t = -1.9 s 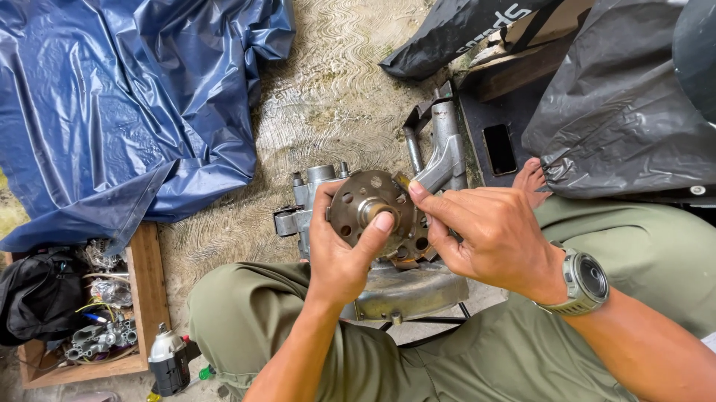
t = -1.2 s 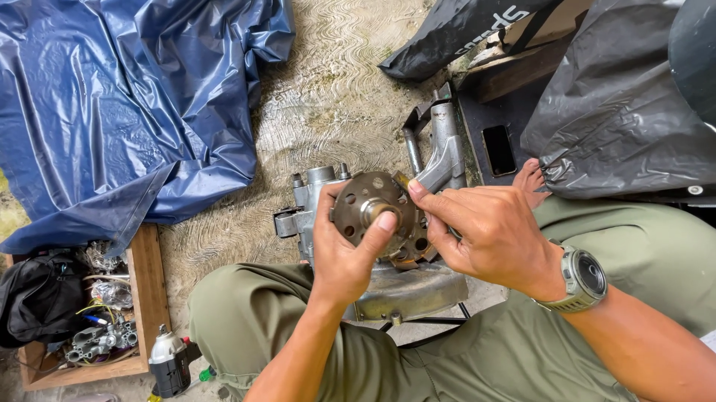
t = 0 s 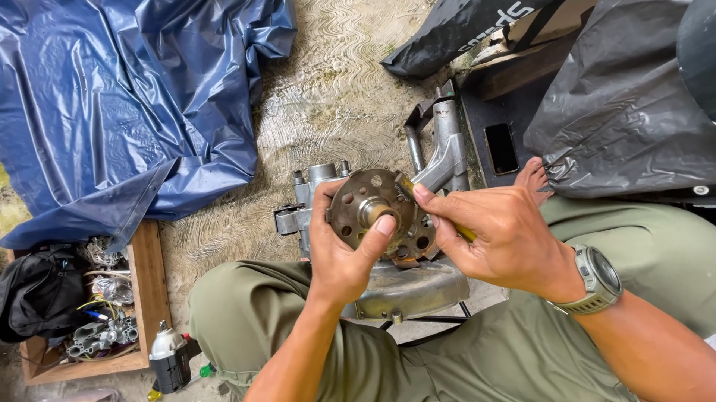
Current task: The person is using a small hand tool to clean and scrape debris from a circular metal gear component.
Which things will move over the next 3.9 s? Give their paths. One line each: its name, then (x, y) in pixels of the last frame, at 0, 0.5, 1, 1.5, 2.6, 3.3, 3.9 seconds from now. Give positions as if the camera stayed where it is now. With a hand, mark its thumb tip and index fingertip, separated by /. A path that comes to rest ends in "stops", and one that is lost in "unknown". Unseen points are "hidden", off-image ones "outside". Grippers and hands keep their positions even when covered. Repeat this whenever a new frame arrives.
round perforated metal gear plate with hub: (373, 209) (389, 216) (370, 197) (369, 193) (371, 194) (366, 192) (376, 196)
small yellow-handled wire brush: (412, 189) (422, 175) (453, 175) (423, 191) (460, 165) (406, 198) (409, 218)
left hand: (393, 221)/(366, 187) (407, 231)/(380, 190) (372, 211)/(345, 173) (377, 213)/(332, 169) (377, 206)/(359, 172) (373, 197)/(358, 177) (382, 199)/(372, 185)
right hand: (441, 209)/(428, 219) (446, 195)/(432, 174) (463, 194)/(450, 165) (441, 210)/(423, 186) (465, 180)/(455, 150) (433, 221)/(416, 205) (436, 215)/(423, 206)

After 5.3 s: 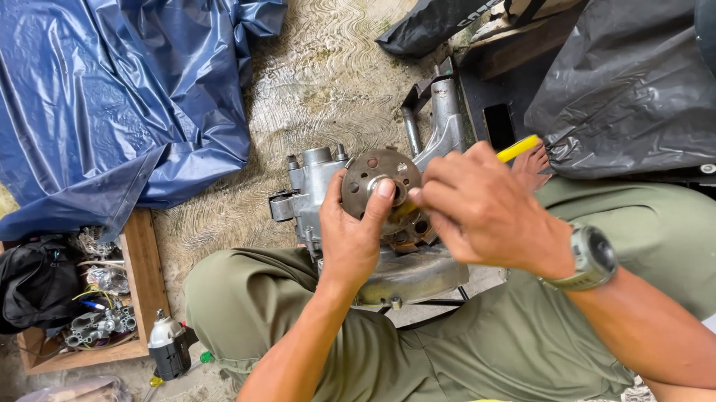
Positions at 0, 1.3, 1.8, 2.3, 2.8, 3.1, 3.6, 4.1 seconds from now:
small yellow-handled wire brush: (408, 207) (407, 214) (424, 201) (411, 217) (413, 214) (409, 217) (419, 203) (415, 201)
right hand: (432, 207)/(425, 204) (432, 212)/(421, 205) (448, 203)/(436, 200) (440, 212)/(428, 208) (438, 211)/(429, 208) (437, 211)/(427, 209) (443, 202)/(430, 197) (442, 194)/(433, 190)

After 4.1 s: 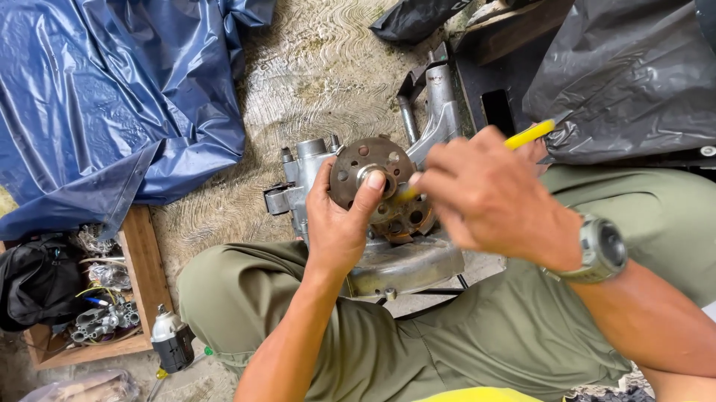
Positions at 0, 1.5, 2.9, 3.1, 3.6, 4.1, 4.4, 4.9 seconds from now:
round perforated metal gear plate with hub: (371, 180) (377, 179) (376, 173) (386, 180) (386, 177) (374, 169) (381, 171) (367, 166)
small yellow-handled wire brush: (408, 193) (463, 140) (424, 183) (419, 178) (413, 178) (408, 177) (409, 171) (403, 176)
left hand: (377, 180)/(368, 165) (365, 181)/(362, 162) (392, 205)/(327, 131) (406, 212)/(349, 137) (407, 207)/(349, 140) (398, 198)/(328, 134) (404, 200)/(336, 137) (390, 191)/(321, 125)
right hand: (437, 185)/(426, 181) (460, 149)/(459, 131) (438, 195)/(430, 181) (436, 194)/(433, 186) (428, 193)/(426, 186) (415, 186)/(429, 202) stops

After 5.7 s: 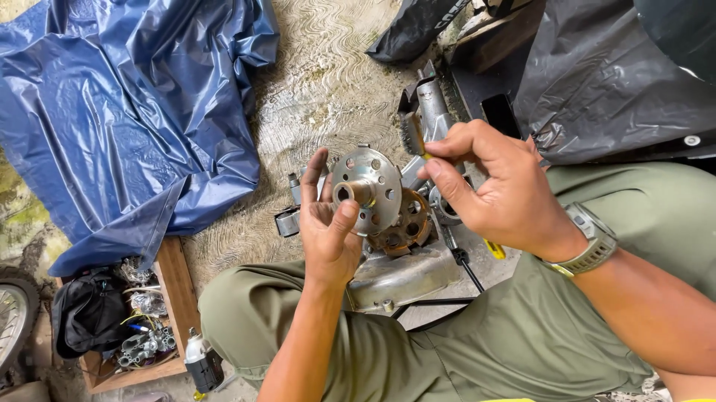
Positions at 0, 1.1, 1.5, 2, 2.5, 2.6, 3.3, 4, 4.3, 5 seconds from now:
round perforated metal gear plate with hub: (365, 191) (366, 197) (375, 202) (388, 208) (392, 211) (395, 211) (397, 215) (398, 219) (404, 222) (412, 224)
small yellow-handled wire brush: (432, 159) (426, 153) (403, 164) (382, 214) (387, 196) (382, 206) (390, 192) (375, 210) (379, 213) (392, 197)
left hand: (357, 208)/(323, 154) (355, 196)/(385, 165) (357, 197)/(388, 166) (370, 199)/(392, 166) stops
right hand: (434, 171)/(437, 158) (436, 173)/(433, 155) (426, 173)/(412, 162) (407, 204)/(395, 199) (412, 196)/(398, 194) (407, 199)/(398, 196) (409, 194)/(398, 194) (400, 202)/(387, 199) (405, 203)/(393, 200) (411, 194)/(404, 195)

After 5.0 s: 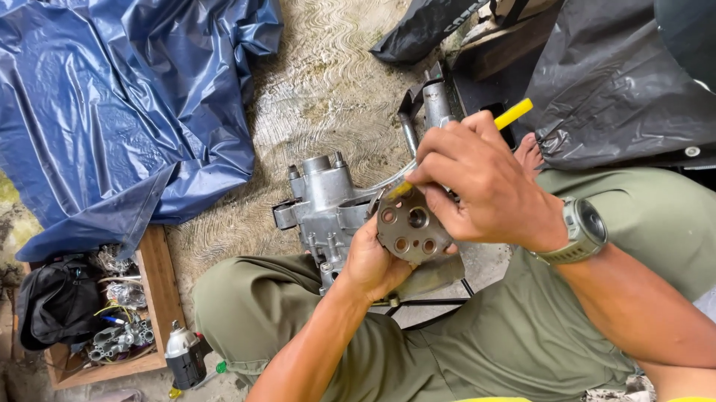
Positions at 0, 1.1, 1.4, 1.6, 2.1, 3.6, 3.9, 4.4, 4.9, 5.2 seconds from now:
round perforated metal gear plate with hub: (415, 219) (415, 216) (415, 217) (412, 216) (404, 211) (387, 204) (393, 204) (391, 205) (388, 202) (384, 207)
small yellow-handled wire brush: (402, 189) (404, 182) (410, 177) (400, 188) (438, 149) (436, 149) (410, 175) (396, 181) (392, 180) (384, 198)
left hand: (389, 199)/(418, 170) (394, 203)/(427, 177) (394, 207)/(428, 179) (394, 205)/(429, 179) (387, 204)/(411, 166) (370, 197)/(402, 165) (380, 201)/(388, 166) (376, 203)/(381, 174) (361, 199)/(378, 187) (365, 199)/(384, 192)
right hand: (420, 187)/(415, 187) (424, 186)/(415, 184) (430, 180)/(422, 178) (429, 179)/(418, 174) (458, 157)/(451, 146) (453, 160)/(447, 148) (425, 178)/(426, 173) (400, 185)/(421, 189) (398, 188)/(416, 199) (393, 196)/(409, 208)

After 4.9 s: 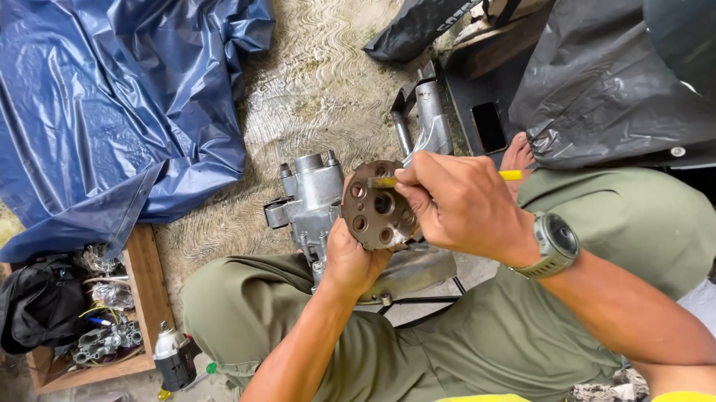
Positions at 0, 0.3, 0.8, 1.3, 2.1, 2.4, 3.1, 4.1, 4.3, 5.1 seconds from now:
small yellow-handled wire brush: (387, 182) (379, 200) (383, 195) (394, 193) (394, 197) (389, 200) (430, 157) (398, 194) (397, 207) (391, 215)
left hand: (356, 201)/(373, 189) (360, 201)/(379, 194) (364, 210)/(380, 207) (363, 209)/(383, 194) (360, 197)/(388, 180) (361, 199)/(391, 182) (358, 189)/(403, 180) (324, 183)/(387, 172) (311, 184)/(371, 167) (320, 182)/(365, 170)
right hand: (393, 190)/(411, 202) (388, 198)/(404, 210) (395, 197)/(410, 207) (400, 193)/(417, 195) (399, 197)/(419, 200) (396, 199)/(414, 203) (430, 165)/(440, 169) (418, 200)/(420, 195) (421, 211)/(420, 205) (416, 211)/(416, 208)

